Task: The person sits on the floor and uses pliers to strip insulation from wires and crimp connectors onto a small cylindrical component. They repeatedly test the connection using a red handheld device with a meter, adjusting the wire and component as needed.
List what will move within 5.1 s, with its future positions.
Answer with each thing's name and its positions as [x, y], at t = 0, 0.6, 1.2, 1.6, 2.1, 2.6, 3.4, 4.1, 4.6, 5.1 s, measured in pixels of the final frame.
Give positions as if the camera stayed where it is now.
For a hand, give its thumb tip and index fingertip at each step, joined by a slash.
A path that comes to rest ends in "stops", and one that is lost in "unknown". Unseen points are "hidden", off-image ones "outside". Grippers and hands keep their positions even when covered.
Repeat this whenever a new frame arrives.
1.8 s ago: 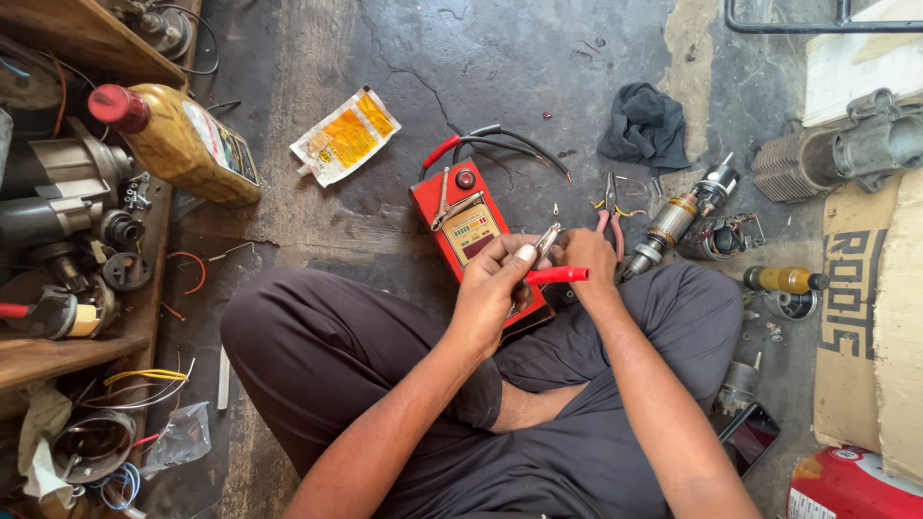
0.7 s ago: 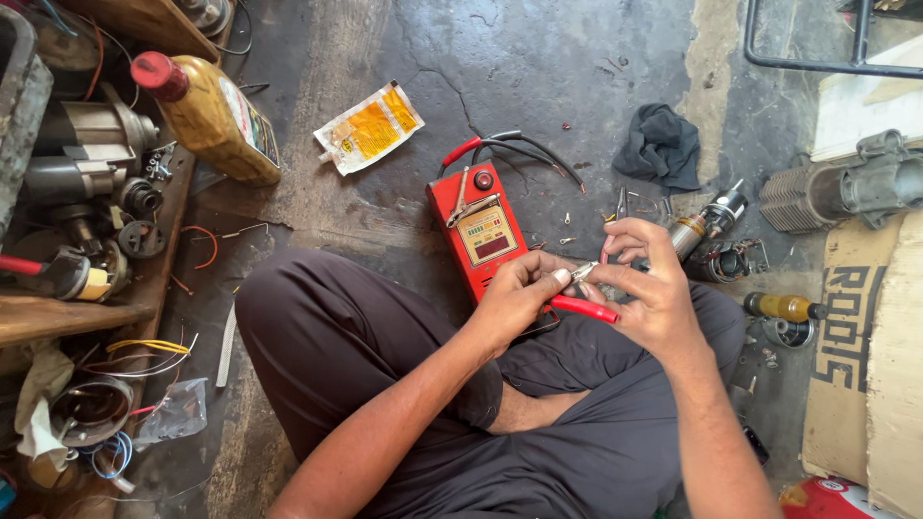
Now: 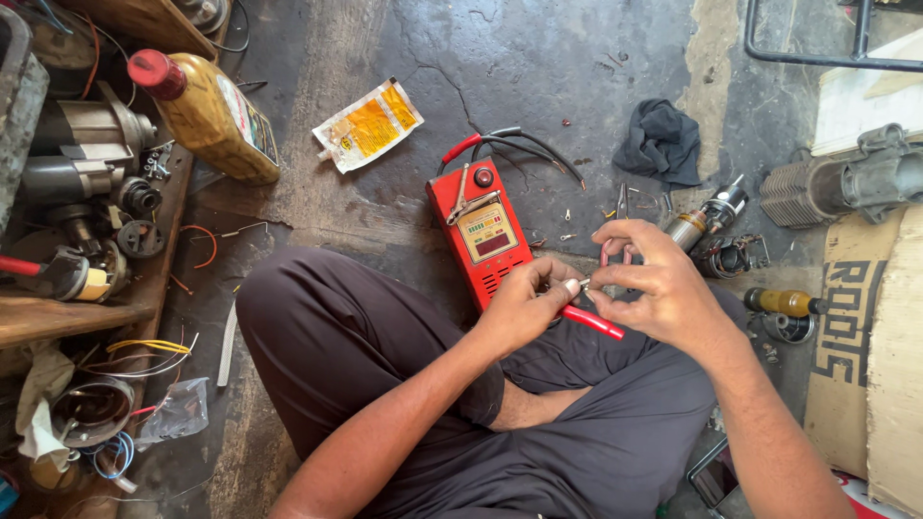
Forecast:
metal battery clamp with red handle: [584, 308] [578, 319] [582, 301] [573, 285] [573, 272] [580, 277] [575, 278] [582, 284] [575, 278] [580, 274]
left hand: [576, 285]/[580, 286] [575, 293]/[571, 295] [573, 281]/[580, 279] [569, 272]/[575, 266] [563, 268]/[569, 262] [564, 267]/[572, 262] [568, 270]/[573, 266] [573, 279]/[575, 271] [566, 270]/[569, 264] [572, 266]/[576, 258]
right hand: [592, 299]/[596, 281] [589, 312]/[591, 291] [591, 288]/[605, 273] [581, 272]/[591, 267] [577, 273]/[585, 265] stops

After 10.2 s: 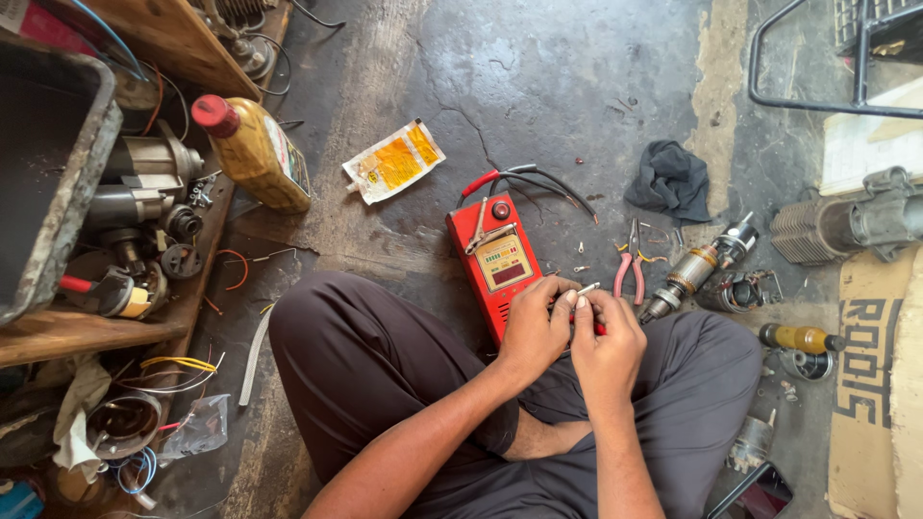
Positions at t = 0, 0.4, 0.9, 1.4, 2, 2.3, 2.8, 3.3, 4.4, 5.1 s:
metal battery clamp with red handle: [586, 307] [587, 320] [592, 331] [595, 340] [595, 343] [596, 344] [597, 345] [598, 348] stops
left hand: [568, 295]/[572, 290] [575, 296]/[578, 307] [583, 309]/[583, 322] [590, 315]/[587, 330] [591, 317]/[589, 332] [590, 318]/[590, 330] [591, 317]/[589, 332] [591, 319]/[590, 333] stops
right hand: [585, 300]/[588, 297] [635, 295]/[636, 275] [601, 336]/[602, 315] [596, 337]/[607, 321] [601, 339]/[612, 326] [601, 340]/[610, 324] [606, 345]/[607, 324] [604, 343]/[609, 327] stops

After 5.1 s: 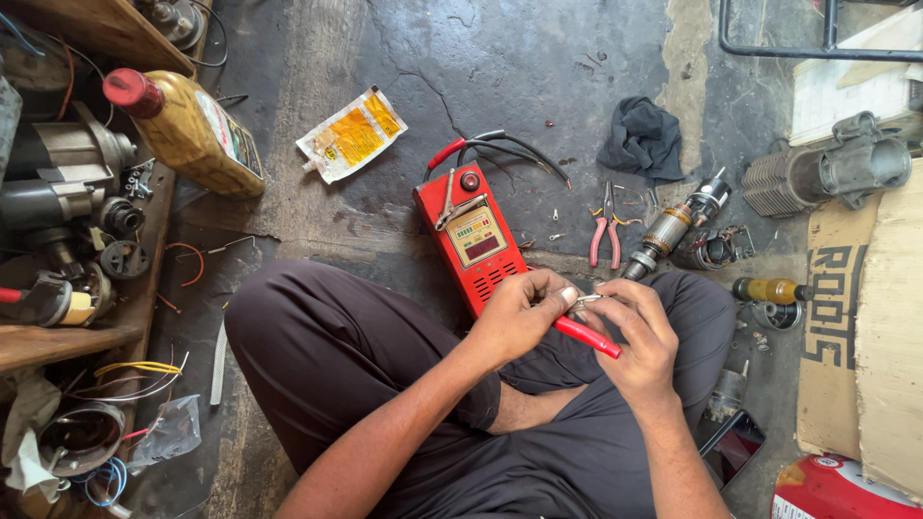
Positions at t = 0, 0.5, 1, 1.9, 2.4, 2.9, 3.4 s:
metal battery clamp with red handle: [580, 324] [517, 237] [513, 230] [543, 260] [542, 255] [549, 260] [552, 261]
pink-handled needle-nose pliers: [606, 221] [606, 221] [596, 216] [587, 254] [587, 265] [600, 273] [596, 289]
left hand: [571, 294]/[573, 305] [494, 222]/[505, 220] [487, 221]/[501, 220] [521, 238]/[536, 242] [518, 238]/[530, 237] [525, 242]/[536, 239] [527, 246]/[535, 244]
right hand: [582, 311]/[592, 298] [598, 253]/[608, 243] [581, 228]/[589, 242] [619, 269]/[617, 243] [614, 290]/[617, 268] [611, 288]/[620, 262] [608, 315]/[607, 289]

